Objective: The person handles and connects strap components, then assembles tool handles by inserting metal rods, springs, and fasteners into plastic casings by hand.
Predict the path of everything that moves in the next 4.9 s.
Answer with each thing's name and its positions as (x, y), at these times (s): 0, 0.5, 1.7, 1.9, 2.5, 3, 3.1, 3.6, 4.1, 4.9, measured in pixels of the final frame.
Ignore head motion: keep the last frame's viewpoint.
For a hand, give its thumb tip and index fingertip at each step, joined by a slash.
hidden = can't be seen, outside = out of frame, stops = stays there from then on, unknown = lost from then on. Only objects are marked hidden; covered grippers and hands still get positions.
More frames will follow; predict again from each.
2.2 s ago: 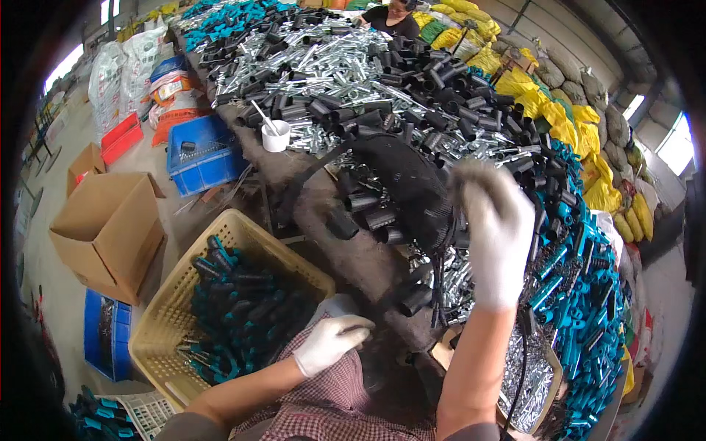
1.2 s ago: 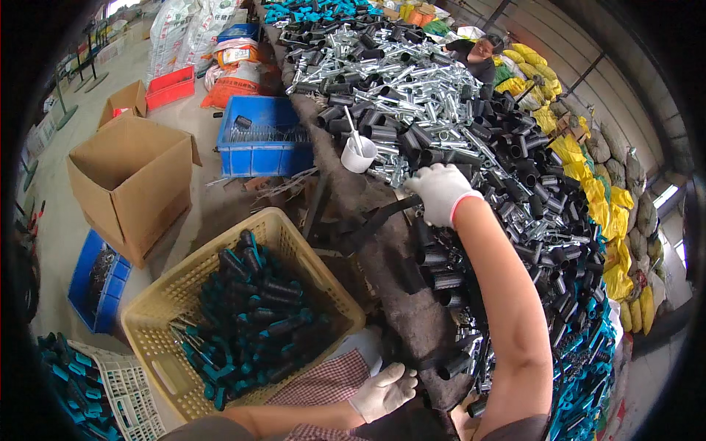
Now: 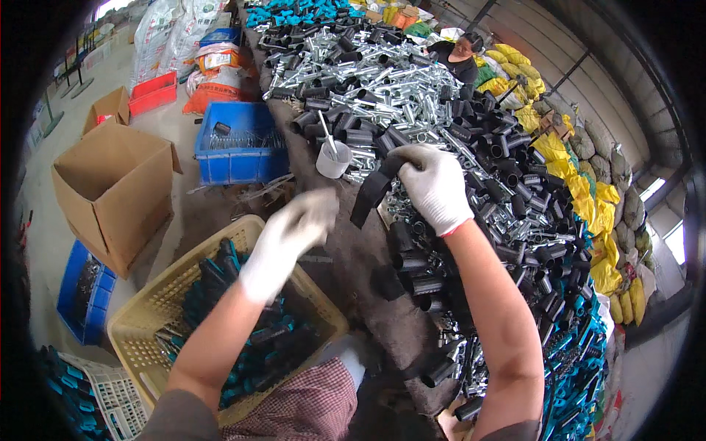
black mesh waist bag with buckle strap: (450, 265) (464, 256) (462, 258) (464, 260) (465, 261) (457, 261) stops
left hand: (327, 221)/(338, 208) (348, 214)/(371, 215) (337, 213)/(337, 213) (336, 214)/(337, 224) (331, 159)/(339, 162) (321, 190)/(330, 172) (321, 203)/(331, 180) (312, 231)/(315, 235) (332, 259)/(322, 231) (285, 195)/(291, 174)
right hand: (409, 166)/(397, 154) (398, 229)/(396, 214) (371, 202)/(366, 181) (367, 201)/(362, 181) (355, 218)/(342, 209) (356, 218)/(344, 205) (355, 215)/(344, 196) (353, 214)/(346, 180) (366, 208)/(355, 173) (370, 193)/(363, 186)

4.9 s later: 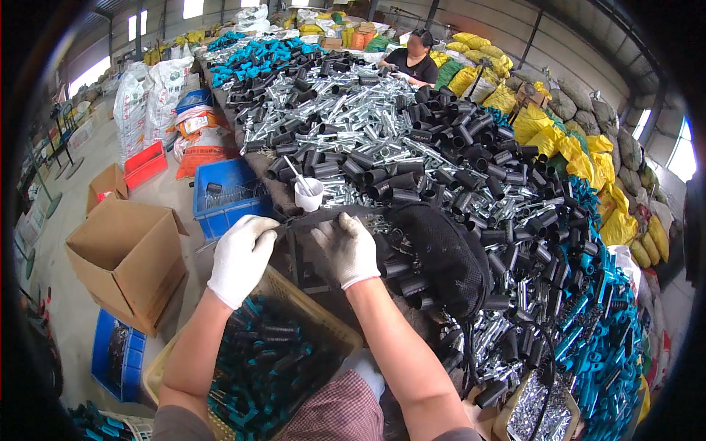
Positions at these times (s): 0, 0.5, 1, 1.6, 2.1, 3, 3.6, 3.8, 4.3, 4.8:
left hand: (268, 235)/(270, 217) (261, 228)/(283, 219) (244, 209)/(271, 196) (248, 181)/(272, 173) (229, 189)/(262, 170) (291, 186)/(289, 174) (273, 207)/(281, 186) (268, 205)/(275, 188) (270, 190)/(274, 171) (251, 211)/(247, 206)
right hand: (347, 215)/(339, 212) (316, 242)/(308, 215) (316, 252)/(311, 215) (356, 223)/(353, 204) (295, 206)/(295, 182) (308, 193)/(306, 185) (414, 177)/(405, 161) (411, 170)/(398, 155) (405, 163)/(389, 161) (414, 177)/(396, 174)

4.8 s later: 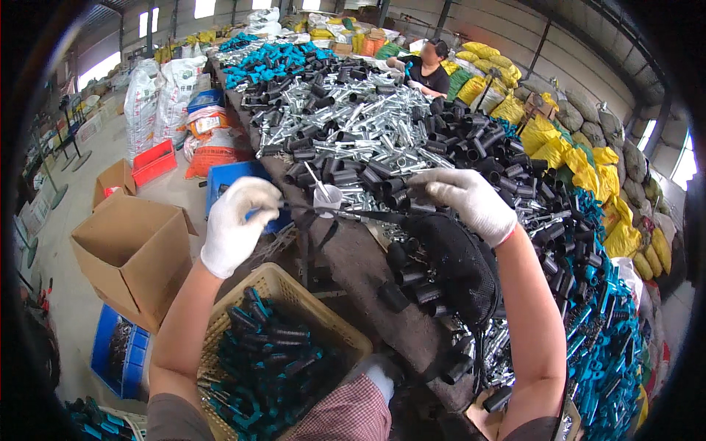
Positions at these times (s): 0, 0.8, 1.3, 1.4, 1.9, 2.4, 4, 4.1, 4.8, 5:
black mesh waist bag with buckle strap: (455, 262) (454, 248) (458, 267) (460, 266) (474, 268) (515, 261) hidden hidden hidden hidden
left hand: (272, 216)/(268, 211) (277, 296)/(282, 281) (405, 386)/(424, 395) (398, 380)/(415, 386) (425, 362)/(435, 357) (542, 337)/(551, 325) unknown
right hand: (432, 189)/(413, 184) (314, 250)/(307, 239) (407, 143)/(400, 135) (421, 135)/(414, 127) (468, 90)/(459, 85) (570, 45)/(558, 40) unknown

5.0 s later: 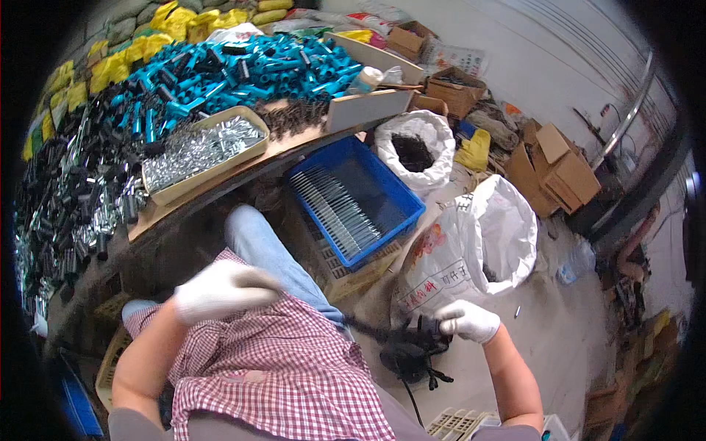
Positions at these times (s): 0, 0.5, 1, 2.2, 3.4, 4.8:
black mesh waist bag with buckle strap: (408, 355) hidden hidden hidden (210, 343) (217, 328)
left hand: (268, 305)/(274, 297) outside outside outside (214, 361)/(201, 347) (208, 332)/(204, 318)
right hand: (438, 331)/(432, 329) (421, 351)/(421, 353) (402, 309)/(405, 315) (421, 317)/(419, 336) (273, 255)/(276, 264) (277, 284)/(275, 282)

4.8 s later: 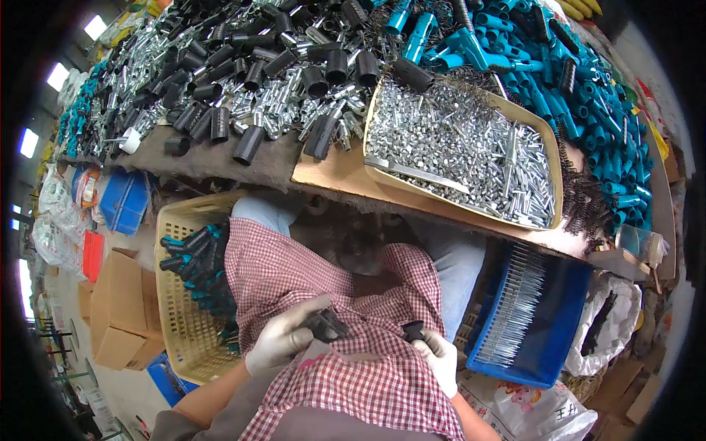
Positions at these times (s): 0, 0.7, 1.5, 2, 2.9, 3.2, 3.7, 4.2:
black mesh waist bag with buckle strap: (327, 326) (239, 300) (359, 315) (360, 319) (356, 321) (358, 322) (362, 330) (369, 343)
left hand: (315, 342)/(323, 307) (234, 278)/(242, 265) (337, 310)/(335, 305) (337, 317)/(339, 308) (337, 319)/(337, 309) (338, 321)/(338, 311) (343, 333)/(349, 322) (336, 353)/(350, 334)
right hand: (413, 342)/(414, 330) (532, 331)/(526, 324) (373, 329)/(375, 311) (372, 333)/(373, 316) (372, 338)/(375, 317) (373, 337)/(375, 322) (371, 341)/(369, 320) (391, 354)/(390, 338)

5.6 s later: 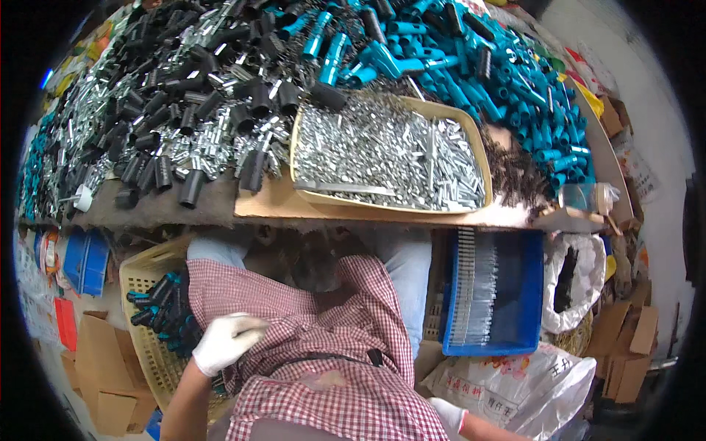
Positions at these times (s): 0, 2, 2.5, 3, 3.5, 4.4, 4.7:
bunch of silver metal tubes: hidden hidden hidden hidden (220, 17) (232, 30) (159, 94)

